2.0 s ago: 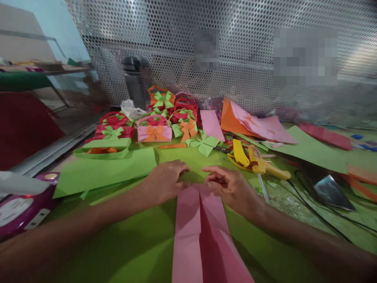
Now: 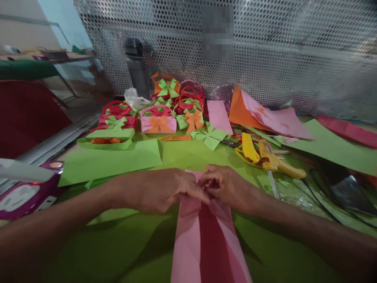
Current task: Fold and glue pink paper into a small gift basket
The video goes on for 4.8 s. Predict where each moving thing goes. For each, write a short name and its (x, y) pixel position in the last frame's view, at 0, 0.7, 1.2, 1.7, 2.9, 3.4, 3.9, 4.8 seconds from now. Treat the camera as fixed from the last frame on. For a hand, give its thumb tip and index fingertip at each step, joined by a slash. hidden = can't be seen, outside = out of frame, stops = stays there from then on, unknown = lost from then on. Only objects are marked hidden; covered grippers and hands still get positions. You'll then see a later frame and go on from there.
creased pink paper sheet: (205, 233) (206, 235) (212, 238) (218, 234) (220, 230) (211, 230) (212, 233) (212, 230)
right hand: (207, 190)/(198, 192) (206, 192)/(199, 200) (205, 190)/(202, 195) (205, 191)/(199, 190) (201, 183)/(191, 155) (207, 182)/(193, 166) (205, 188)/(201, 161) (214, 192)/(201, 173)

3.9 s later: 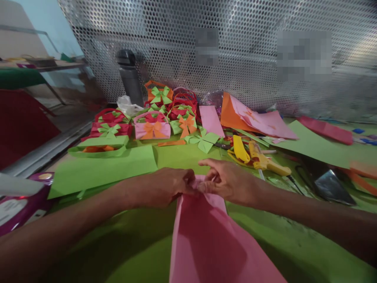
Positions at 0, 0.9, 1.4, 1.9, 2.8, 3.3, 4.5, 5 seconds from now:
creased pink paper sheet: (209, 233) (208, 231) (211, 229) (211, 230) (195, 210) (187, 203) (193, 208) (195, 209)
right hand: (200, 190)/(195, 164) (210, 193)/(197, 176) (209, 193)/(194, 170) (216, 176)/(210, 169) (206, 157)/(214, 162) (195, 162)/(206, 132) (202, 171)/(203, 176) (202, 168)/(203, 175)

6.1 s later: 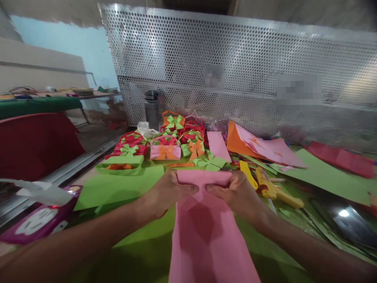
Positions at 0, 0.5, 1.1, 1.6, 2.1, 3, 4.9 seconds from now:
creased pink paper sheet: (206, 226) (205, 235) (201, 234) (200, 232) (197, 234) (196, 233) (200, 242)
left hand: (202, 190)/(209, 179) (199, 195)/(204, 196) (202, 193)/(193, 180) (202, 193)/(200, 194) (199, 194)/(198, 197) unknown
right hand: (208, 187)/(206, 192) (212, 184)/(208, 175) (212, 182)/(230, 189) (213, 181)/(231, 188) (212, 184)/(231, 191) (212, 194)/(203, 161) (210, 191)/(199, 168)

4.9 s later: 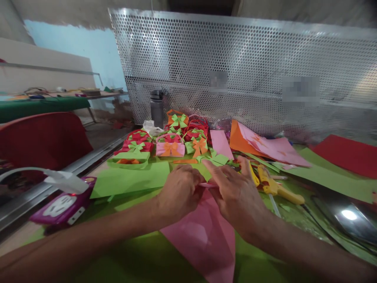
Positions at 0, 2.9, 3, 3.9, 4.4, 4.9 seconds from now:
creased pink paper sheet: (204, 226) (208, 210) (210, 211) (219, 215) (218, 223) (219, 223)
right hand: (213, 183)/(203, 162) (213, 188)/(214, 160) (215, 185)/(214, 160) (221, 180)/(225, 184) (231, 191)/(226, 190) (240, 195)/(227, 193)

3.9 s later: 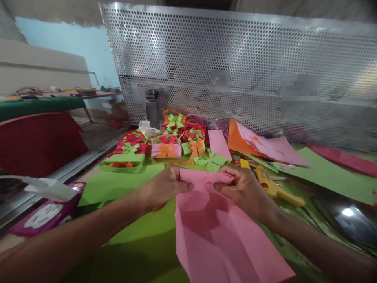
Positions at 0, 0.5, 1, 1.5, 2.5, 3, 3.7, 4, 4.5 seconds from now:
creased pink paper sheet: (216, 224) (214, 232) (216, 232) (211, 231) (209, 233) (209, 230) (208, 229) (209, 231) (209, 233)
left hand: (200, 190)/(208, 183) (198, 194)/(208, 186) (196, 192)/(208, 193) (192, 195)/(204, 202) (185, 200)/(210, 199) (184, 203)/(202, 204) (194, 195)/(186, 209) (186, 199)/(184, 210) (191, 200)/(186, 210)
right hand: (217, 184)/(222, 189) (229, 196)/(223, 195) (238, 200)/(224, 198) (211, 214)/(215, 203) (210, 193)/(209, 199) (213, 193)/(215, 201) (212, 194)/(216, 202) (206, 197)/(210, 203) (207, 196)/(209, 207)

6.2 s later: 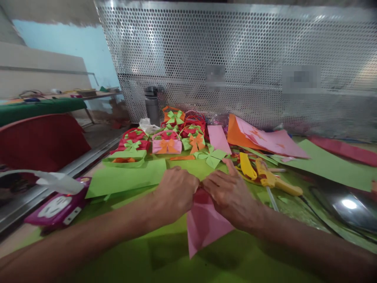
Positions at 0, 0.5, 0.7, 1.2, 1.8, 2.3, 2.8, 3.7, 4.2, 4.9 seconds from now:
left hand: (190, 187)/(188, 198) (192, 180)/(185, 195) (195, 183)/(188, 197) (196, 180)/(188, 194) (196, 183)/(191, 196) (195, 183)/(190, 196) (193, 182)/(188, 196) (196, 182)/(196, 191) unknown
right hand: (211, 186)/(207, 193) (214, 183)/(211, 193) (211, 184)/(208, 193) (214, 184)/(212, 191) (210, 185)/(207, 192) (218, 185)/(218, 194) (220, 183)/(220, 194) (213, 187)/(210, 174) (221, 191)/(210, 174) (225, 185)/(217, 189)

